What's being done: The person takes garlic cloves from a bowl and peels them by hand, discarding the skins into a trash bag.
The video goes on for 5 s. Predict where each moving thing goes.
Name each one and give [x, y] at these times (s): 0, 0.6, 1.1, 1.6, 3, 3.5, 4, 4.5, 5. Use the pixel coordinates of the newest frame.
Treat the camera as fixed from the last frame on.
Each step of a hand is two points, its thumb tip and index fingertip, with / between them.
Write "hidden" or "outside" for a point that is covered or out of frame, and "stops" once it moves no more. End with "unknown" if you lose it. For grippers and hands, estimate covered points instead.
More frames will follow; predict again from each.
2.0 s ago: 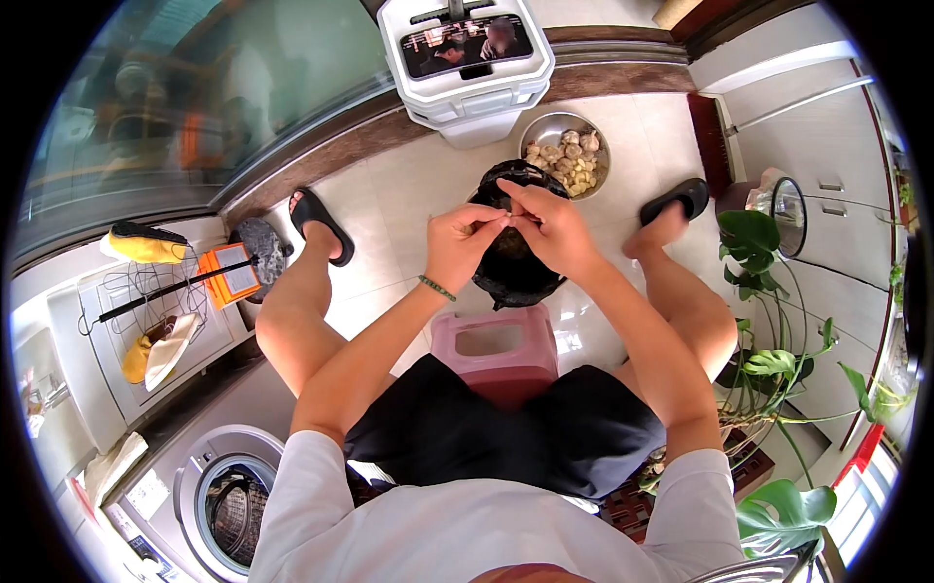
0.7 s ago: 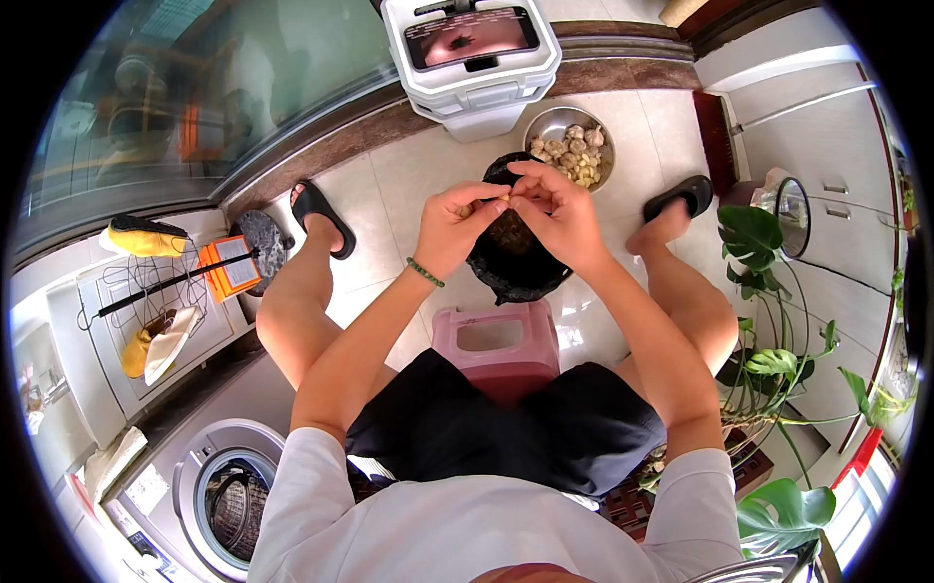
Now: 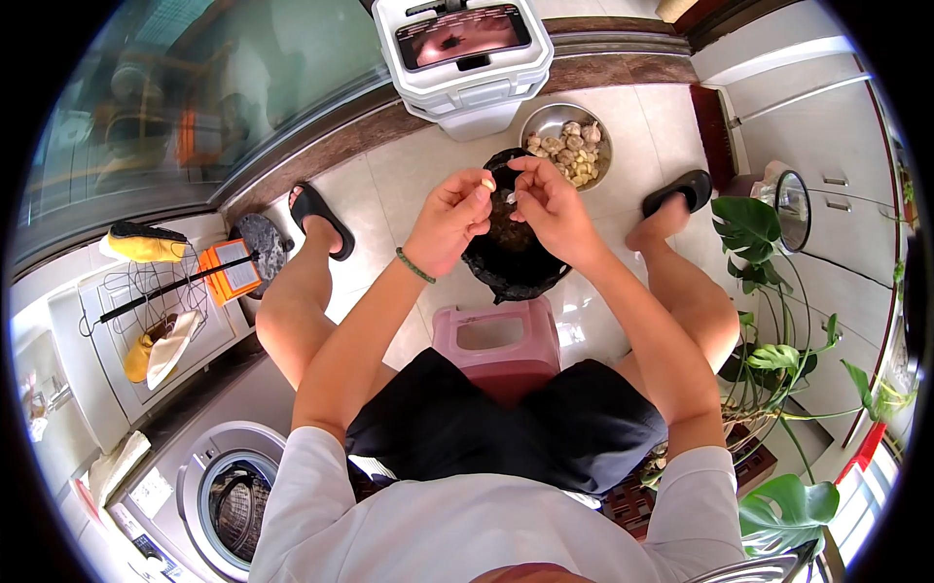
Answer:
garlic clove: [487, 184] [487, 181] [501, 191] [502, 198] [504, 196] [504, 201] stops
left hand: [483, 190]/[493, 179] [482, 186]/[487, 180] [497, 202]/[499, 188] [494, 205]/[499, 193] [493, 205]/[498, 195] [496, 207]/[502, 199] [494, 210]/[499, 203] [493, 207]/[502, 192] [494, 206]/[504, 195]
right hand: [518, 196]/[510, 170] [521, 201]/[519, 191] [514, 199]/[513, 172] [510, 206]/[503, 171] [514, 202]/[515, 166] [513, 208]/[502, 170] [516, 210]/[496, 181] [509, 208]/[506, 173] [512, 206]/[504, 177]

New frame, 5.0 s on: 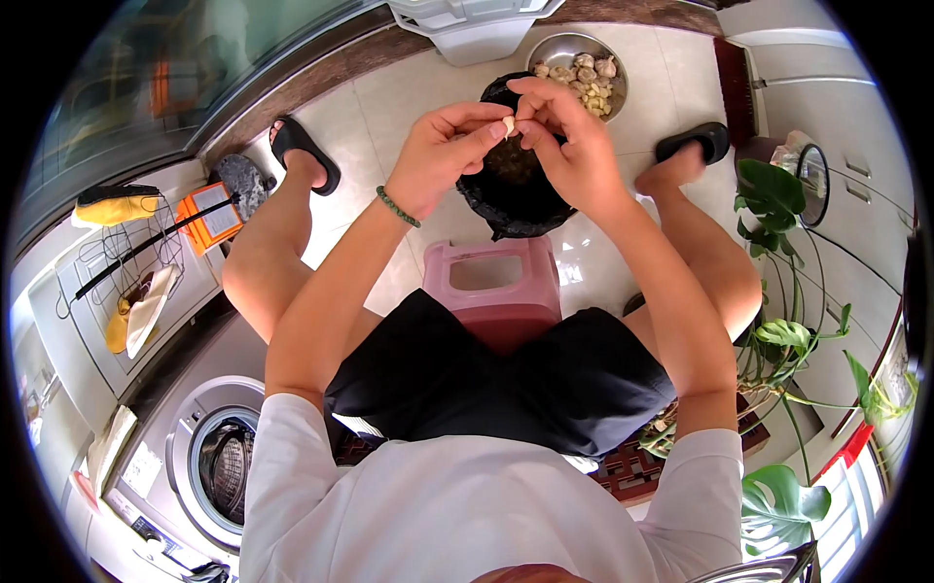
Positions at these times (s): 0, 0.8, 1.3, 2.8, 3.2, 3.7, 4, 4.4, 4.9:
left hand: [500, 126]/[512, 114] [496, 124]/[506, 116] [494, 128]/[511, 118] [498, 122]/[511, 123] [498, 126]/[507, 128] [502, 126]/[509, 135] [499, 125]/[506, 131] stops
right hand: [523, 128]/[514, 92] [526, 135]/[533, 128] [540, 120]/[538, 125] [524, 134]/[525, 89] [523, 137]/[507, 103] [523, 139]/[497, 110] [519, 139]/[502, 111] [516, 134]/[505, 114] [523, 139]/[500, 115]

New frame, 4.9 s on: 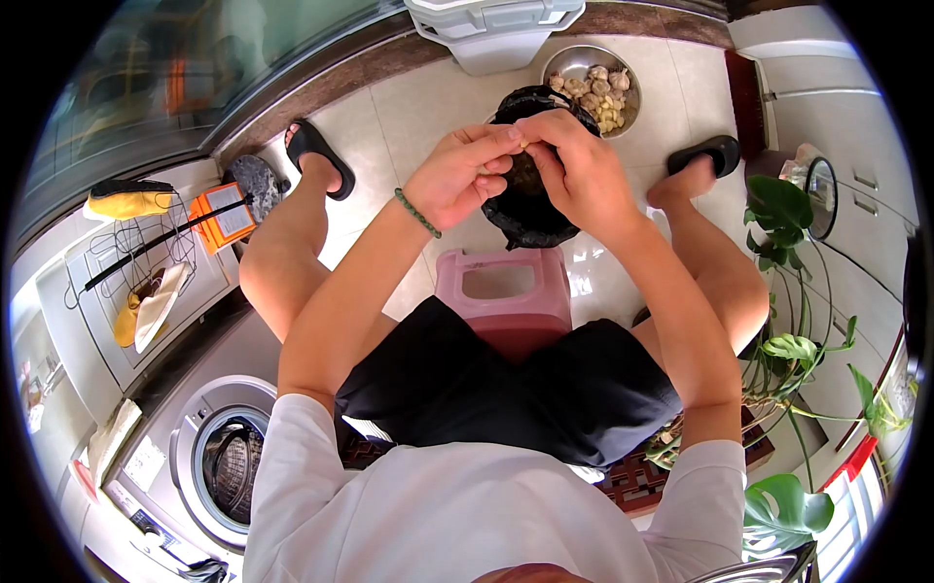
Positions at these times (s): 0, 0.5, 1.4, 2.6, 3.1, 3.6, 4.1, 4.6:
garlic clove: [522, 144] [522, 146] [531, 132] [529, 127] stops
left hand: [514, 135]/[521, 140] [511, 137]/[517, 140] [521, 134]/[531, 126] [523, 132]/[534, 131] [512, 130]/[524, 132] [512, 127]/[527, 124] stops
right hand: [543, 151]/[521, 127] [544, 156]/[513, 128] [543, 132]/[536, 132] [542, 144]/[541, 123] [531, 147]/[524, 131] [531, 143]/[540, 122] [539, 130]/[537, 129] [537, 134]/[537, 131]

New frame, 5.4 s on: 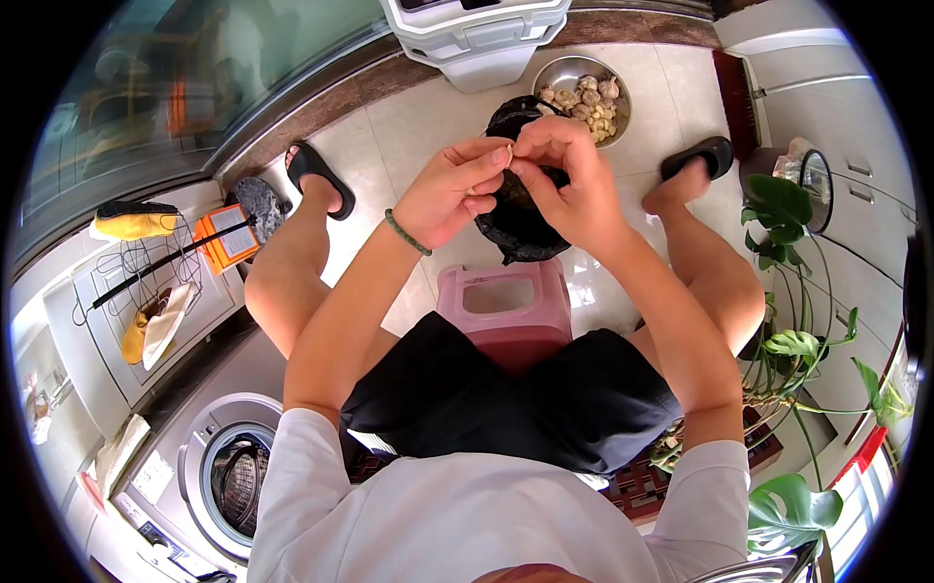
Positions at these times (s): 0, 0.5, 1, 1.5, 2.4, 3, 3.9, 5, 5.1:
left hand: [500, 151]/[517, 148] [502, 156]/[509, 164] [499, 153]/[514, 162] [501, 161]/[509, 163] [498, 150]/[514, 160] [489, 138]/[499, 145] [506, 159]/[517, 144] [510, 167]/[520, 153] [510, 166]/[519, 152]
right hand: [518, 166]/[526, 134] [520, 173]/[522, 139] [519, 170]/[524, 143] [527, 178]/[503, 158] [522, 164]/[523, 147] [522, 171]/[523, 149] [535, 159]/[538, 155] [536, 161]/[531, 145] [535, 160]/[531, 148]

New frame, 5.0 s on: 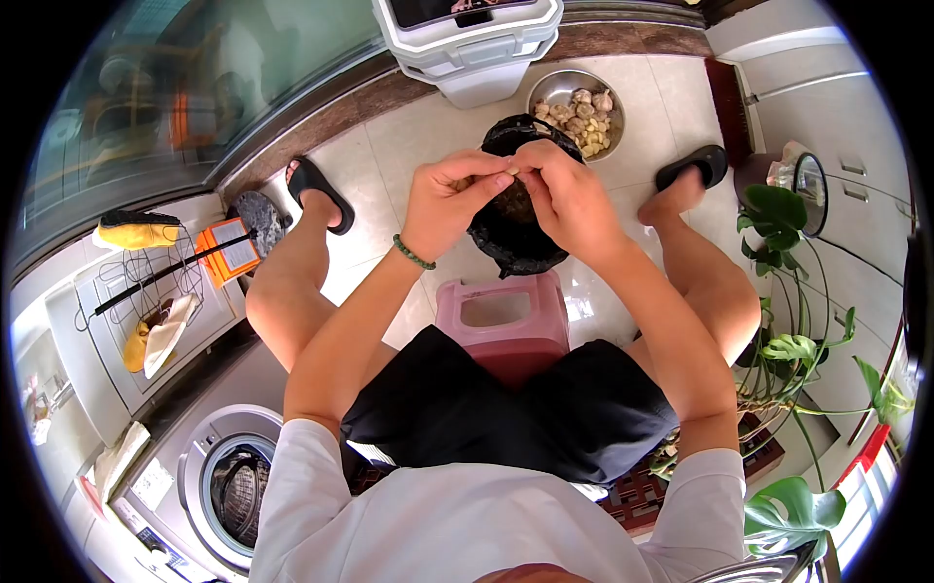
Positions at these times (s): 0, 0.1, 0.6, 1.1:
garlic clove: [512, 171] [511, 171] [500, 156] [493, 154]
left hand: [502, 182]/[511, 168] [501, 182]/[511, 168] [488, 161]/[499, 153] [487, 155]/[491, 155]
right hand: [526, 176]/[521, 161] [526, 175]/[521, 164] [529, 171]/[537, 147] [515, 226]/[511, 223]

